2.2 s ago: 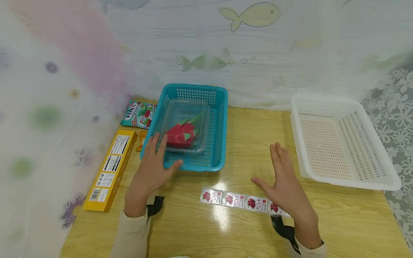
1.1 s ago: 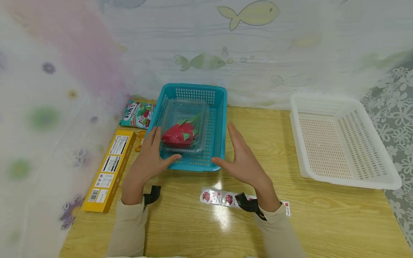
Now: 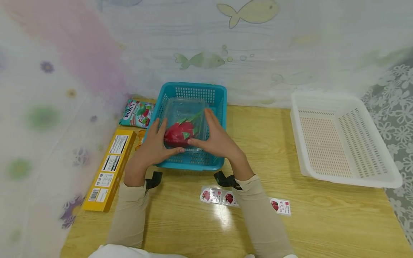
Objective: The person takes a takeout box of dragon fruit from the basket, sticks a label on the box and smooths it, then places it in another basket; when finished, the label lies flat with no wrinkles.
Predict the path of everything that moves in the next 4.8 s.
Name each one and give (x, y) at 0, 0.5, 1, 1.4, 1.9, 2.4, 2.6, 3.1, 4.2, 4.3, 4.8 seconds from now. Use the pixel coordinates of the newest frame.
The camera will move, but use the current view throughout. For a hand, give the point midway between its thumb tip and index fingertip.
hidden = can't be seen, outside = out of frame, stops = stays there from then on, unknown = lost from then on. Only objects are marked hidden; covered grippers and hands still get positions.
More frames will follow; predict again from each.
clear plastic takeout box of dragon fruit: (185, 125) (185, 125) (184, 124) (184, 124) (185, 124) (185, 124) (184, 124) (183, 124) (188, 121) (188, 120) (201, 121)
left hand: (172, 133) (175, 130) (176, 131) (176, 130) (176, 131) (175, 130) (174, 131) (173, 130) (179, 131) (180, 131) (193, 134)

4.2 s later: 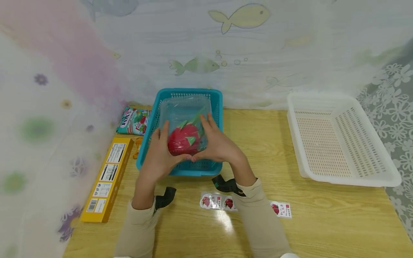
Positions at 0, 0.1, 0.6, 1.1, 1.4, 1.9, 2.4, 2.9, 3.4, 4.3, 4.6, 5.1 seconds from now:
clear plastic takeout box of dragon fruit: (185, 126) (186, 126) (198, 126) (219, 128) (229, 129) (247, 134) (256, 135) (257, 135) (256, 136) (254, 137) stops
left hand: (177, 136) (178, 137) (191, 139) (212, 142) (221, 146) (236, 149) (248, 149) stops
right hand: (194, 135) (195, 134) (209, 137) (230, 141) unknown

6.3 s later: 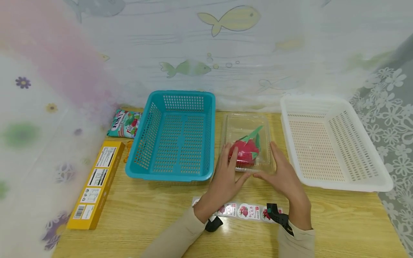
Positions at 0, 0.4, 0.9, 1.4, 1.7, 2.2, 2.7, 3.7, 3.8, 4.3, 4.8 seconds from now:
strip of dragon fruit labels: (237, 210) (237, 210) (237, 210) (237, 210) (237, 210) (238, 210) (239, 213) (244, 212) (244, 212) (250, 195) (253, 181)
dragon fruit label sticker: (228, 209) (228, 209) (228, 209) (228, 209) (228, 209) (226, 208) (227, 210) (231, 210) (232, 210) (244, 189) (248, 175)
left hand: (242, 160) (241, 178) (227, 192) (216, 207) (213, 208) (213, 208) (215, 207) (218, 205) (218, 205) (218, 204) (225, 206)
right hand: (260, 157) (264, 168) (262, 184) (256, 197) (253, 197) (251, 199) (247, 205) (248, 211) (249, 211) (255, 200) (256, 188)

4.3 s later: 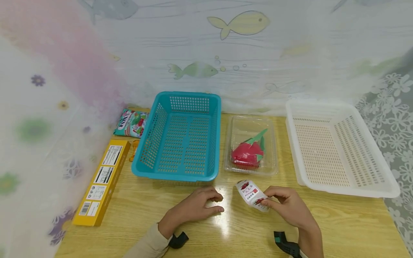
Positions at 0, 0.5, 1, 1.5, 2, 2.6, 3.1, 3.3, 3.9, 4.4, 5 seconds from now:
strip of dragon fruit labels: (254, 196) (257, 182) (254, 180) (248, 179) (244, 175) (244, 177) (243, 177) (243, 178) (245, 179) (246, 180) (246, 183)
dragon fruit label sticker: (248, 190) (253, 176) (252, 173) (248, 171) (245, 163) (245, 167) stops
left hand: (222, 205) (229, 207) (239, 191) (249, 184) (246, 178) (247, 179) (248, 180) (248, 181) (250, 183) stops
right hand: (259, 201) (260, 189) (252, 189) (247, 187) (253, 179) (250, 179) (250, 180) (250, 180) (252, 180) stops

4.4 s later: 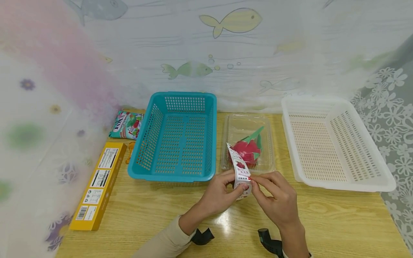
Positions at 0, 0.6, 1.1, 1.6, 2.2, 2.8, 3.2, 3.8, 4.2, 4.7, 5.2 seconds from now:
strip of dragon fruit labels: (243, 179) (243, 182) (241, 181) (245, 184) (244, 185) (241, 187) (243, 190) (242, 192) (243, 192) (242, 192) (245, 200)
dragon fruit label sticker: (242, 171) (242, 169) (241, 170) (246, 172) (245, 172) (240, 172) (242, 174) (243, 175) (243, 176) (247, 178) (254, 187)
left hand: (247, 183) (246, 185) (246, 184) (249, 188) (249, 185) (245, 180) (246, 180) (244, 180) (245, 180) (246, 181) (249, 196)
right hand: (250, 179) (249, 182) (249, 181) (251, 180) (255, 181) (247, 182) (251, 181) (246, 180) (246, 180) (249, 183) (258, 192)

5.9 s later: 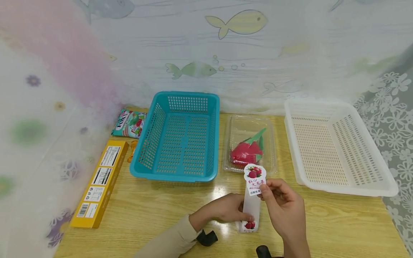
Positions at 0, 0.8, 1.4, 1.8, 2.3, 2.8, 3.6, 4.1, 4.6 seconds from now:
strip of dragon fruit labels: (251, 208) (265, 221) stops
dragon fruit label sticker: (256, 180) (260, 169) (257, 168) (254, 168) (255, 167) (255, 161) (256, 145) (255, 138) (254, 136)
left hand: (251, 215) (246, 189) (247, 167) (245, 165) (247, 165) (247, 158) (248, 143) (247, 136) (247, 134)
right hand: (259, 186) (262, 177) (258, 177) (255, 173) (258, 167) (258, 160) (259, 145) (257, 138) (257, 136)

